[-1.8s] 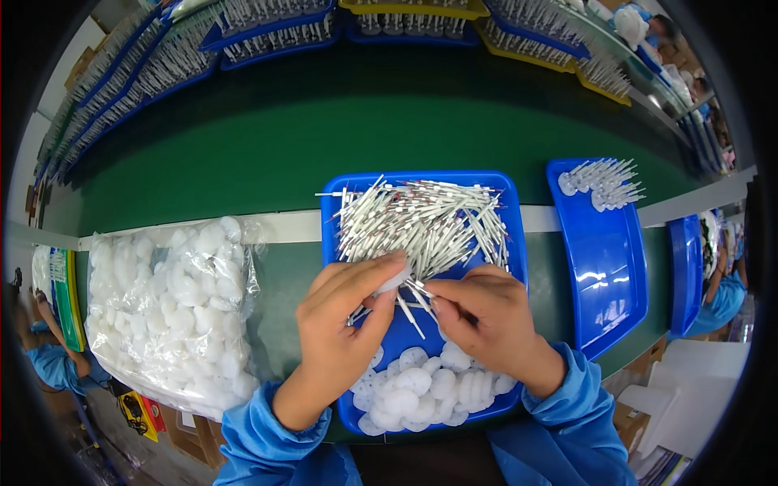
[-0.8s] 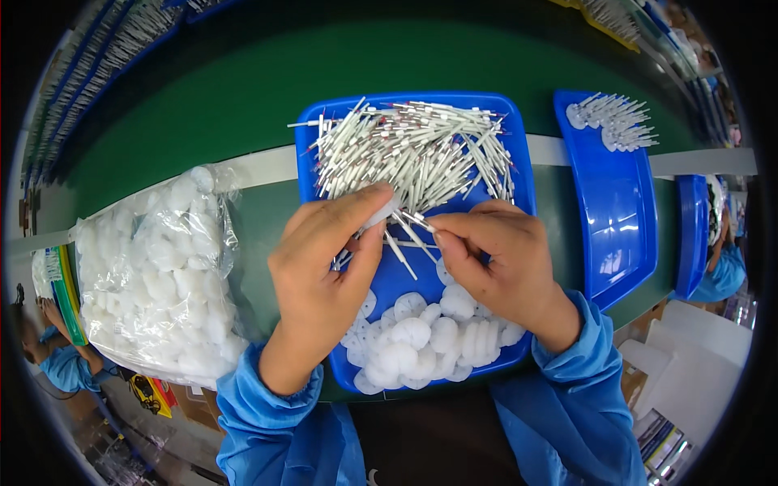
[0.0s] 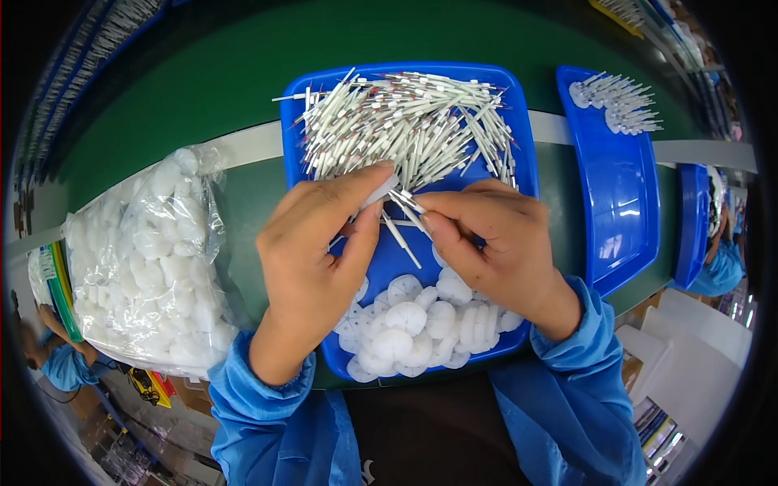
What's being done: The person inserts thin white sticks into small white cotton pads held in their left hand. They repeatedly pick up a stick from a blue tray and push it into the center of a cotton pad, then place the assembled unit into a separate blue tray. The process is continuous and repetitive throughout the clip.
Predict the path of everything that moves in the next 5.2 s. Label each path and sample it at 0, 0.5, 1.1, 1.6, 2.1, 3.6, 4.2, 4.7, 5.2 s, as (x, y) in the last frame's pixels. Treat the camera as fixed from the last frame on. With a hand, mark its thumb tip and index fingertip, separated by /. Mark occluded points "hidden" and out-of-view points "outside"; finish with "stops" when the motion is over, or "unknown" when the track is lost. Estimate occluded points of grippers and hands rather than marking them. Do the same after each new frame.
white round plastic disc: (381, 191) (396, 209) (403, 218) (419, 230) (420, 229) (435, 230) (349, 196) (378, 203) (372, 193)
thin white stick: hidden hidden hidden hidden hidden hidden (405, 218) (427, 217) (428, 213)
left hand: (367, 204)/(379, 166) (383, 232)/(395, 188) (405, 245)/(400, 186) (406, 252)/(421, 206) (416, 250)/(415, 195) (403, 241)/(425, 194) (348, 207)/(353, 162) (372, 220)/(376, 179) (366, 213)/(372, 174)
right hand: (427, 222)/(425, 205) (424, 214)/(434, 206) (434, 227)/(432, 181) (422, 246)/(423, 191) (443, 247)/(435, 198) (443, 247)/(447, 201) (437, 227)/(420, 213) (441, 232)/(431, 212) (446, 229)/(434, 209)

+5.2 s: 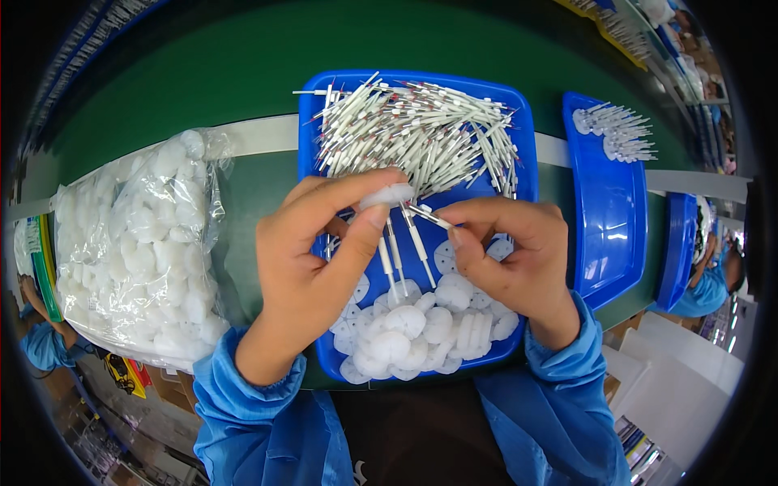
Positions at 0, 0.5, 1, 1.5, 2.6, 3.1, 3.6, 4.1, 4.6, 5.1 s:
white round plastic disc: (387, 196) (413, 213) (414, 219) (414, 227) (433, 239) (306, 166) (360, 180) (386, 199) (390, 200) (400, 206)
thin white stick: hidden hidden hidden hidden hidden hidden (484, 215) (447, 221) (433, 217) (432, 215)
left hand: (378, 215)/(389, 176) (393, 233)/(409, 195) (395, 242)/(409, 201) (416, 258)/(407, 196) (414, 252)/(433, 219) (295, 183)/(304, 133) (343, 218)/(367, 138) (368, 223)/(383, 177) (372, 221)/(395, 179) (384, 229)/(404, 186)
right hand: (452, 237)/(443, 216) (430, 228)/(439, 215) (435, 225)/(446, 218) (436, 239)/(446, 203) (444, 252)/(451, 211) (409, 250)/(405, 242) (460, 227)/(468, 207) (442, 228)/(442, 204) (440, 234)/(435, 209) (427, 229)/(442, 218)

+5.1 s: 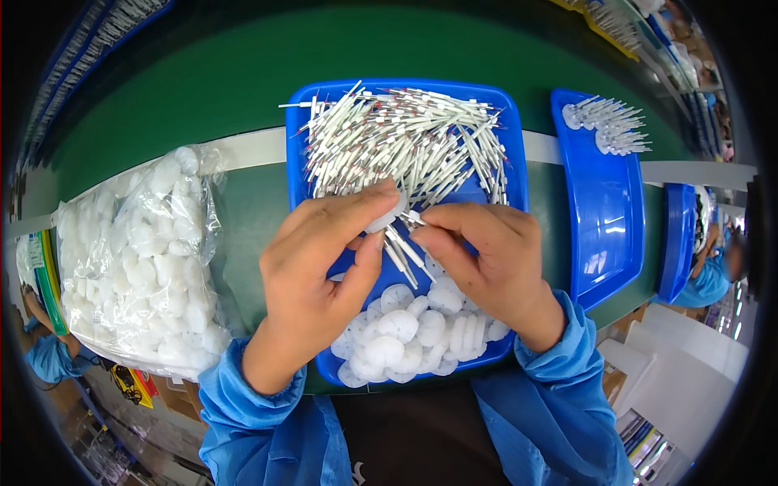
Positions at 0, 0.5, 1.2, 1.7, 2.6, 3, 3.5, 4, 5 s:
white round plastic disc: (387, 213) (394, 225) (400, 253) (405, 248) (375, 258) (385, 269) (381, 261) (382, 252) (586, 150)
left hand: (373, 236)/(389, 193) (379, 248)/(392, 207) (401, 266)/(408, 216) (396, 266)/(414, 222) (345, 278)/(358, 216) (362, 273)/(370, 262) (363, 271)/(360, 265) (361, 286)/(357, 282) (329, 274)/(328, 269)
right hand: (416, 234)/(429, 223) (413, 235)/(431, 221) (420, 252)/(415, 213) (417, 259)/(418, 219) (417, 264)/(411, 251) (412, 269)/(411, 255) (416, 266)/(420, 251) (411, 256)/(411, 244) (587, 159)/(591, 173)

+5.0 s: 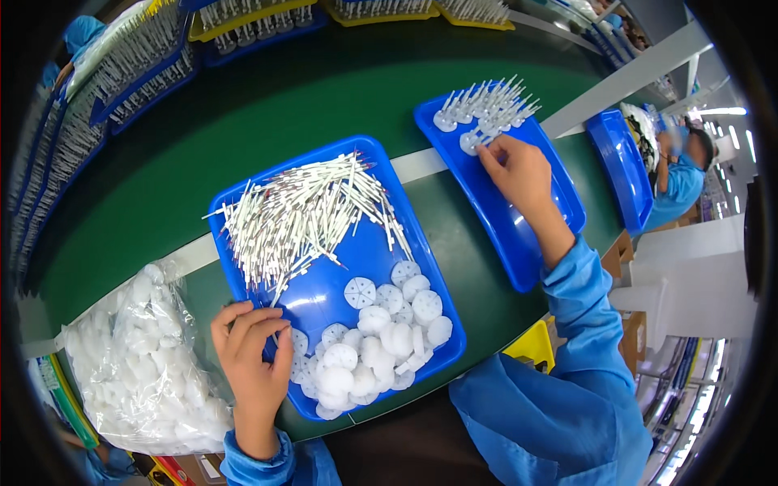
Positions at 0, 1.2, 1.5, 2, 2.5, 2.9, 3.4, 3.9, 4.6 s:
white round plastic disc: (295, 341) (345, 281) (305, 258) (282, 256) (278, 248) (273, 252) (268, 253) (266, 250) (286, 260)
left hand: (285, 334)/(281, 329) (346, 289)/(340, 275) (304, 270)/(296, 241) (286, 272)/(275, 241) (276, 273)/(252, 219) (273, 267)/(262, 241) (269, 271)/(258, 235) (270, 268)/(258, 233) (288, 276)/(278, 241)
right hand: (480, 149)/(492, 158) (390, 272)/(369, 254) (363, 246)/(350, 244) (319, 266)/(314, 249) (321, 261)/(310, 246) (321, 263)/(299, 248) (319, 269)/(304, 250) (317, 267)/(306, 248) (312, 260)/(310, 243)

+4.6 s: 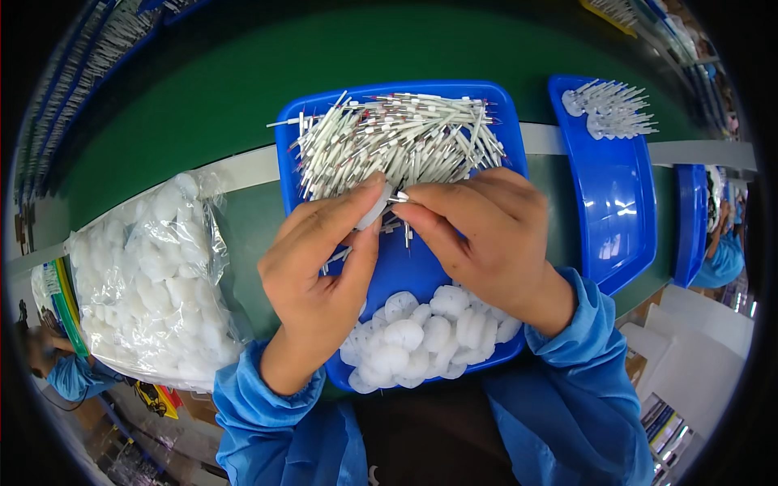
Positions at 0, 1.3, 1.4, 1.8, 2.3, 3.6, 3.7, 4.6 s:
white round plastic disc: (374, 207) (398, 233) (404, 237) (416, 251) (354, 203) (366, 203) (364, 204) (384, 220)
thin white stick: (404, 197) hidden hidden hidden (393, 248) (408, 246) (407, 240) hidden
left hand: (368, 225)/(374, 181) (387, 250)/(375, 248) (390, 253)/(381, 250) (400, 264)/(395, 261) (359, 214)/(349, 184) (370, 217)/(368, 178) (370, 217)/(368, 178) (384, 245)/(379, 198)
right hand: (408, 215)/(415, 195) (413, 253)/(397, 207) (414, 252)/(399, 208) (425, 228)/(416, 220) (454, 224)/(441, 210) (424, 226)/(422, 206) (423, 226)/(421, 207) (411, 221)/(418, 208)

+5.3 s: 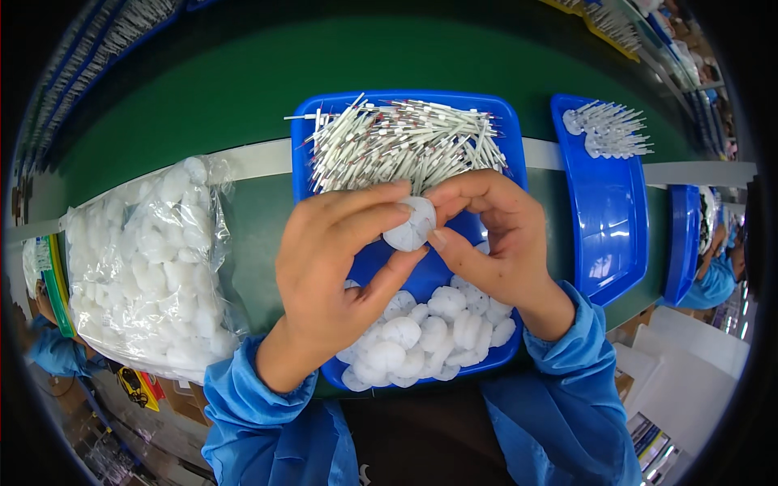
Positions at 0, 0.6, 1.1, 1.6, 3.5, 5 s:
white round plastic disc: (410, 224) (418, 232) (430, 234) (353, 205) (409, 236) (280, 175)
left hand: (413, 244)/(407, 210) (415, 250)/(410, 220) (415, 254)/(416, 230) (359, 212)/(364, 180) (389, 248)/(384, 244) (281, 190)/(257, 168)
right hand: (428, 236)/(430, 198) (436, 251)/(437, 204) (442, 243)/(442, 210) (423, 236)/(415, 228) (425, 235)/(420, 201) (358, 280)/(354, 274)

